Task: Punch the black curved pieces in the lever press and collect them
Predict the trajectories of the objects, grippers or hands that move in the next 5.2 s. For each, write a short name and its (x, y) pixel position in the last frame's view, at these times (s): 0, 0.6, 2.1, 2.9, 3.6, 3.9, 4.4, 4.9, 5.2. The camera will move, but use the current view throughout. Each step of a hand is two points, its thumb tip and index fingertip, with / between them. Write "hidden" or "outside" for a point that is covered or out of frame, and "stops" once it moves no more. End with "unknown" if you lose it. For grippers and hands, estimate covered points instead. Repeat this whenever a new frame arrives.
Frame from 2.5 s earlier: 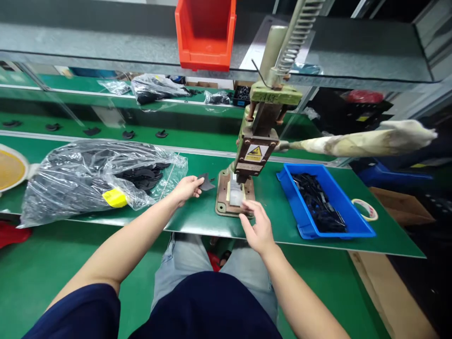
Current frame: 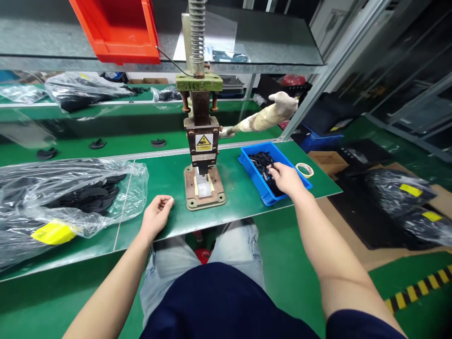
press lever with wrapped handle: (261, 119) (261, 119) (247, 151) (238, 162) stops
small black strip: (270, 169) (200, 210) (201, 178) hidden hidden hidden hidden hidden hidden
black curved piece: hidden hidden hidden (116, 173) (127, 176) (162, 183) (195, 178) stops
left hand: (175, 199)/(172, 199) (200, 214)/(204, 207) (197, 180)/(200, 181) (121, 177)/(118, 173) (125, 174)/(129, 179) (165, 180)/(160, 179) (202, 175)/(193, 176) stops
right hand: (267, 170)/(267, 170) (206, 207)/(206, 207) (250, 168)/(249, 166) (235, 191)/(240, 196) stops

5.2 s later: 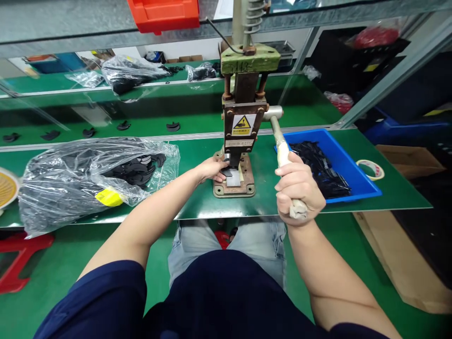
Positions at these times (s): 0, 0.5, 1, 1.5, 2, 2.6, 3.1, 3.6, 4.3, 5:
press lever with wrapped handle: (284, 155) (285, 155) (281, 153) (283, 156) (282, 156) (282, 156) (357, 65) (358, 86) stops
black curved piece: (227, 170) (231, 168) (229, 168) (229, 168) (229, 168) (229, 168) (229, 170) (230, 189) (221, 196) (223, 195)
black curved piece: hidden hidden (144, 165) (174, 160) (223, 167) (223, 168) (224, 168) (224, 186) (222, 192) (224, 192)
left hand: (235, 165)/(227, 166) (233, 167)/(230, 166) (144, 168)/(142, 160) (176, 165)/(173, 164) (226, 165)/(221, 167) (230, 166)/(222, 167) (231, 165)/(224, 167) (231, 183)/(220, 186) (229, 188)/(218, 187) (227, 192)/(216, 198)
right hand: (278, 195)/(282, 199) (279, 194)/(281, 197) (280, 194)/(282, 195) (278, 190)/(281, 197) (279, 193)/(281, 197) (280, 192)/(281, 197) (335, 103)/(390, 14) (232, 192)/(234, 184) (231, 198)/(227, 193) (230, 202)/(227, 200)

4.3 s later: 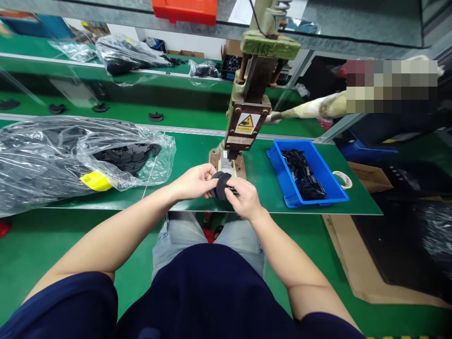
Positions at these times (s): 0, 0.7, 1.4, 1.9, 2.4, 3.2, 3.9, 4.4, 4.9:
press lever with wrapped handle: (346, 102) (346, 102) (346, 102) (346, 102) (346, 102) (346, 102) (346, 102) (346, 102) (350, 112)
black curved piece: (222, 186) (225, 184) (198, 149) (191, 115) stops
black curved piece: (219, 184) (222, 184) (196, 153) hidden hidden hidden hidden hidden hidden
small black strip: hidden hidden hidden hidden hidden (306, 177) (229, 195) (224, 182) (228, 163)
left hand: (227, 181)/(216, 179) (224, 184)/(213, 189) (196, 146)/(193, 150) (202, 141)/(199, 152) (194, 162)/(196, 171) (195, 164)/(195, 166) (229, 200)/(232, 193) (229, 186)/(225, 179) (226, 166)/(226, 167)
right hand: (227, 190)/(224, 186) (226, 194)/(223, 192) (251, 194)/(249, 183) unknown

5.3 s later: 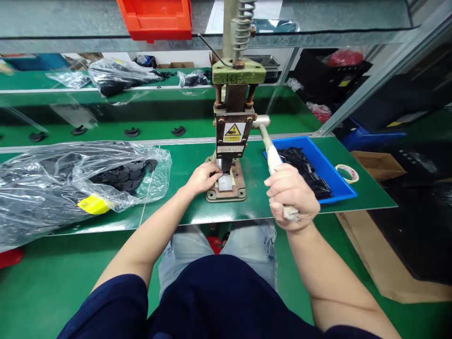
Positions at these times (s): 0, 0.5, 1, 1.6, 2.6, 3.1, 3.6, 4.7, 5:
black curved piece: hidden hidden (157, 161) (159, 163) (213, 170) (218, 172) (222, 175) stops
black curved piece: hidden hidden hidden (168, 172) (168, 172) (168, 172) (168, 172) (190, 171) (199, 172)
left hand: (222, 174)/(223, 175) (163, 165)/(160, 163) (156, 165)/(159, 162) (159, 169)/(163, 161) (219, 169)/(210, 172) (227, 172)/(221, 171) (224, 175)/(221, 175) (192, 174)/(193, 166) (203, 172)/(199, 174)

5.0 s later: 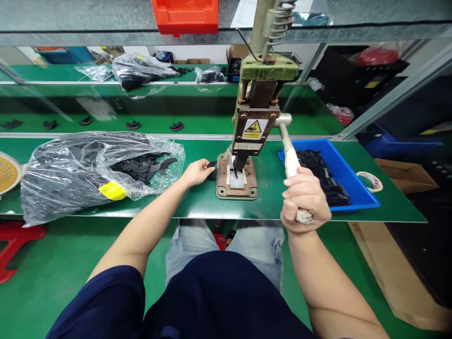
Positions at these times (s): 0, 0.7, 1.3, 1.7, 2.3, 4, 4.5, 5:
press lever with wrapped handle: (292, 163) (293, 162) (292, 162) (351, 133) (359, 102) stops
black curved piece: (236, 170) (236, 170) (236, 170) (235, 170) (235, 191) (193, 124) stops
black curved piece: (212, 169) (227, 168) (228, 167) (228, 168) (223, 190) hidden hidden hidden
left hand: (215, 168)/(211, 170) (232, 168)/(225, 167) (233, 168)/(228, 168) (232, 167)/(226, 169) (234, 187)/(222, 188) (206, 146)/(205, 155) (208, 186)/(205, 192) (208, 182)/(207, 179)
right hand: (285, 200)/(288, 204) (285, 201)/(288, 205) (289, 203)/(289, 205) (354, 161)/(380, 120) (229, 193)/(231, 189) (310, 181)/(305, 181) (300, 171)/(307, 172) (285, 177)/(286, 177)

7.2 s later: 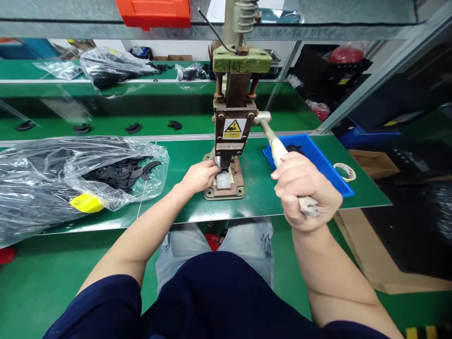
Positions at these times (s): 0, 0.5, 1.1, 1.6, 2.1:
press lever with wrapped handle: (281, 155) (271, 159) (271, 160) stops
black curved piece: (150, 168) (160, 160) (177, 168) (216, 171) (220, 167)
left hand: (215, 173)/(220, 173) (169, 163)/(168, 158) (184, 158)/(181, 165) (222, 167)/(214, 170) (224, 169)/(216, 167)
right hand: (281, 197)/(279, 197) (267, 201)/(270, 204) (268, 200)/(270, 204) (268, 202)/(268, 204) (267, 207)/(268, 204)

